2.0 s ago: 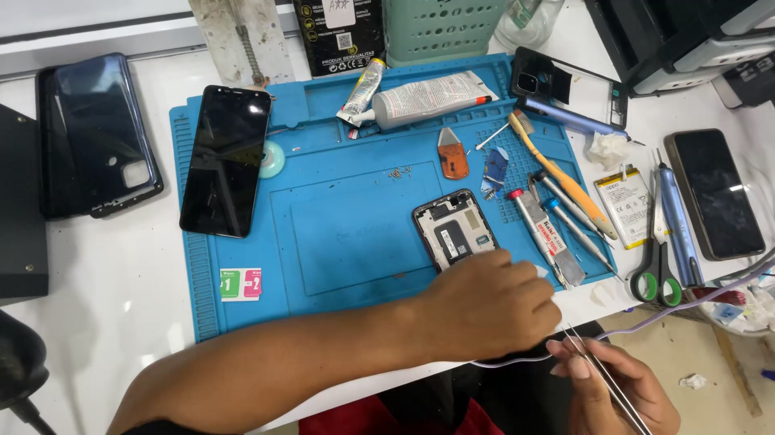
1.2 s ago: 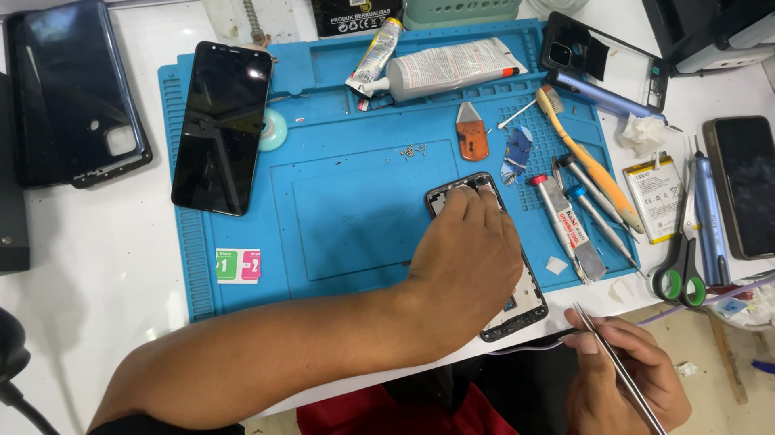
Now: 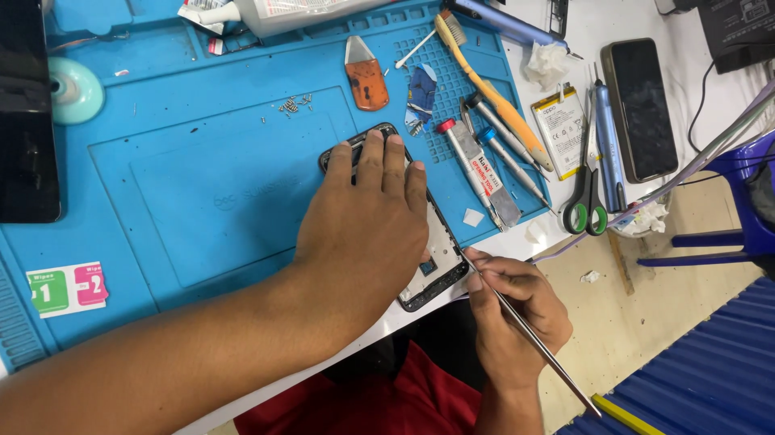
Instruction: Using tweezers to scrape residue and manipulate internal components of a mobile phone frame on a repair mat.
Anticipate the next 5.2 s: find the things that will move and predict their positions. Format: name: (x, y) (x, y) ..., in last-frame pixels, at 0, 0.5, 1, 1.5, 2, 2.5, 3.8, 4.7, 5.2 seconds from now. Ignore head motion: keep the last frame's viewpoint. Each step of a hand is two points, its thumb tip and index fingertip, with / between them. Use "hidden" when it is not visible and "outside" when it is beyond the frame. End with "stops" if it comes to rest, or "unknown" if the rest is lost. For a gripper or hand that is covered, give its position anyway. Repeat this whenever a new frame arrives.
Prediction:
long metal tweezers: (530, 336) (527, 328) (524, 325) (534, 321) (527, 325) (526, 318) (519, 331) stops
left hand: (433, 245)/(418, 158) (432, 243)/(418, 159) (432, 242)/(419, 160) (433, 248)/(419, 160) (432, 242)/(420, 162) (430, 241)/(419, 162) (418, 220)/(419, 162) (430, 240)/(419, 163) (429, 231)/(420, 161)
right hand: (475, 276)/(487, 285) (471, 269)/(482, 280) (466, 266)/(478, 274) (476, 271)/(487, 271) (471, 272)/(483, 277) (469, 271)/(483, 269) (470, 273)/(481, 280) (468, 271)/(481, 272) (471, 265)/(480, 273)

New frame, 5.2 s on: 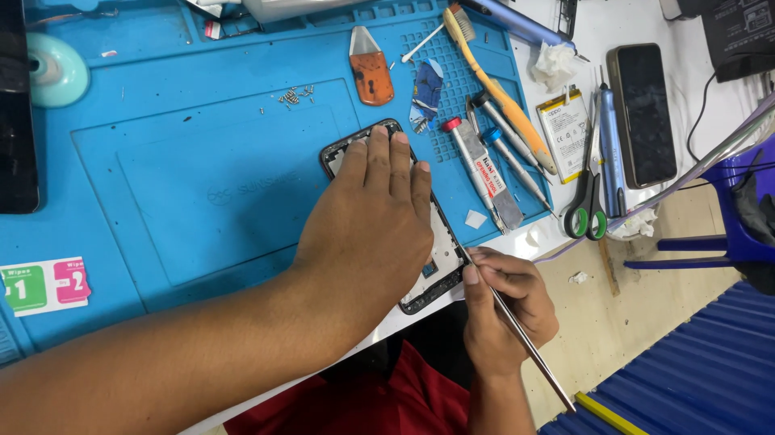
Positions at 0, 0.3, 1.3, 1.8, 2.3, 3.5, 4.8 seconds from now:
long metal tweezers: (518, 331) (516, 333) (524, 330) (519, 328) (526, 324) (532, 319) (533, 320)

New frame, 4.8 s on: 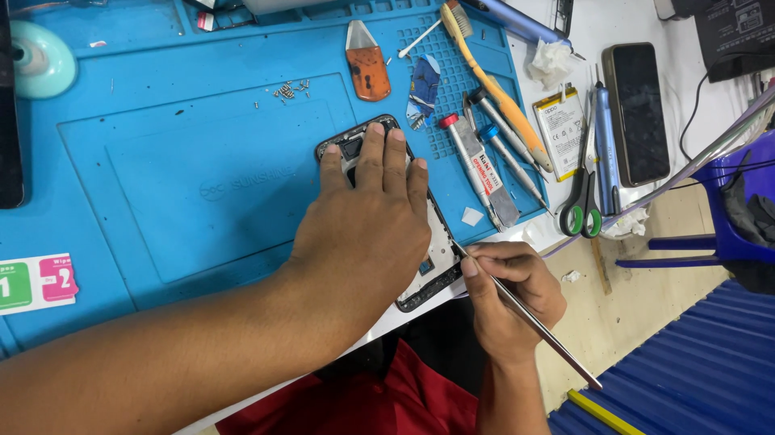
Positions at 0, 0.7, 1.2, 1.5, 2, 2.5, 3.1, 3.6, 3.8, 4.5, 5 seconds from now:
long metal tweezers: (528, 315) (522, 308) (523, 312) (519, 312) (521, 315) (519, 314) (519, 317) (513, 313) (511, 311) (521, 325) (521, 322)
left hand: (425, 235)/(419, 155) (415, 219)/(419, 157) (416, 216)/(418, 156) (417, 218)/(418, 156) (418, 220)/(419, 155) (418, 218)/(418, 155) (419, 219)/(419, 156) (418, 218)/(417, 155) (417, 217)/(417, 155) (461, 243)/(436, 253) (462, 232)/(450, 243)

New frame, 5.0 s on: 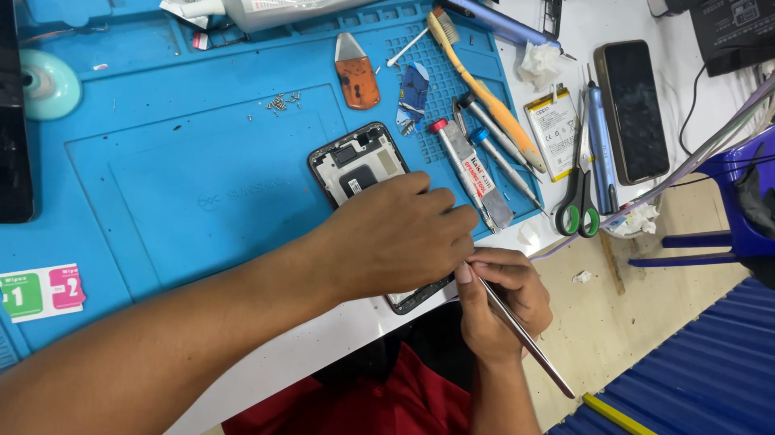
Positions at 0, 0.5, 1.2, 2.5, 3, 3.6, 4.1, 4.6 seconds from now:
long metal tweezers: (513, 325) (522, 326) (520, 311) (511, 313) (508, 303) (509, 312) stops
left hand: (454, 237)/(443, 248) (447, 204)/(433, 207) (441, 404)/(450, 359) (424, 251)/(396, 124) (423, 248)/(409, 118) stops
right hand: (462, 265)/(477, 270) (471, 262)/(484, 269) (473, 265)/(494, 265) (461, 261)/(474, 272) (460, 255)/(470, 259) (464, 263)/(476, 272) (461, 259)/(471, 269) (469, 266)/(481, 267)

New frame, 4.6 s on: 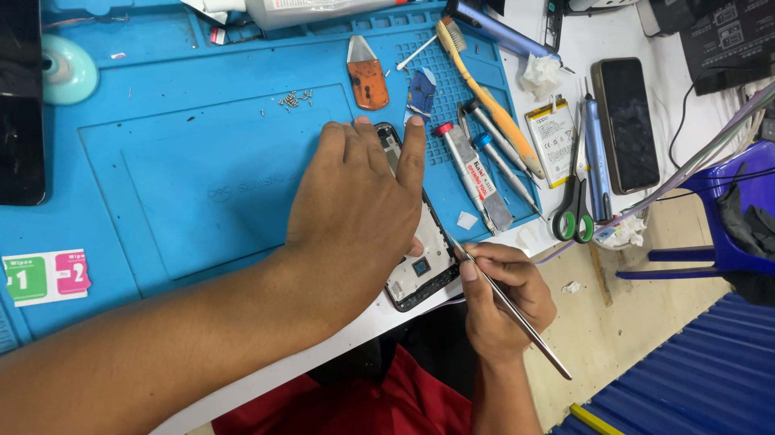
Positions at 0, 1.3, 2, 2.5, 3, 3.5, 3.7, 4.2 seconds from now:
long metal tweezers: (510, 308) (504, 308) (498, 301) (510, 301) (507, 309) (500, 297) stops
left hand: (422, 246)/(413, 118) (412, 230)/(417, 170) (415, 221)/(415, 171) (421, 230)/(417, 170) (416, 233)/(415, 172) (417, 218)/(415, 171) (420, 231)/(417, 169) (411, 227)/(414, 173)
right hand: (468, 264)/(480, 265) (461, 258)/(473, 265) (456, 248)/(465, 257) (467, 255)/(478, 260) (464, 258)/(475, 266) (455, 245)/(462, 249) (451, 243)/(459, 246) (459, 250)/(468, 256)

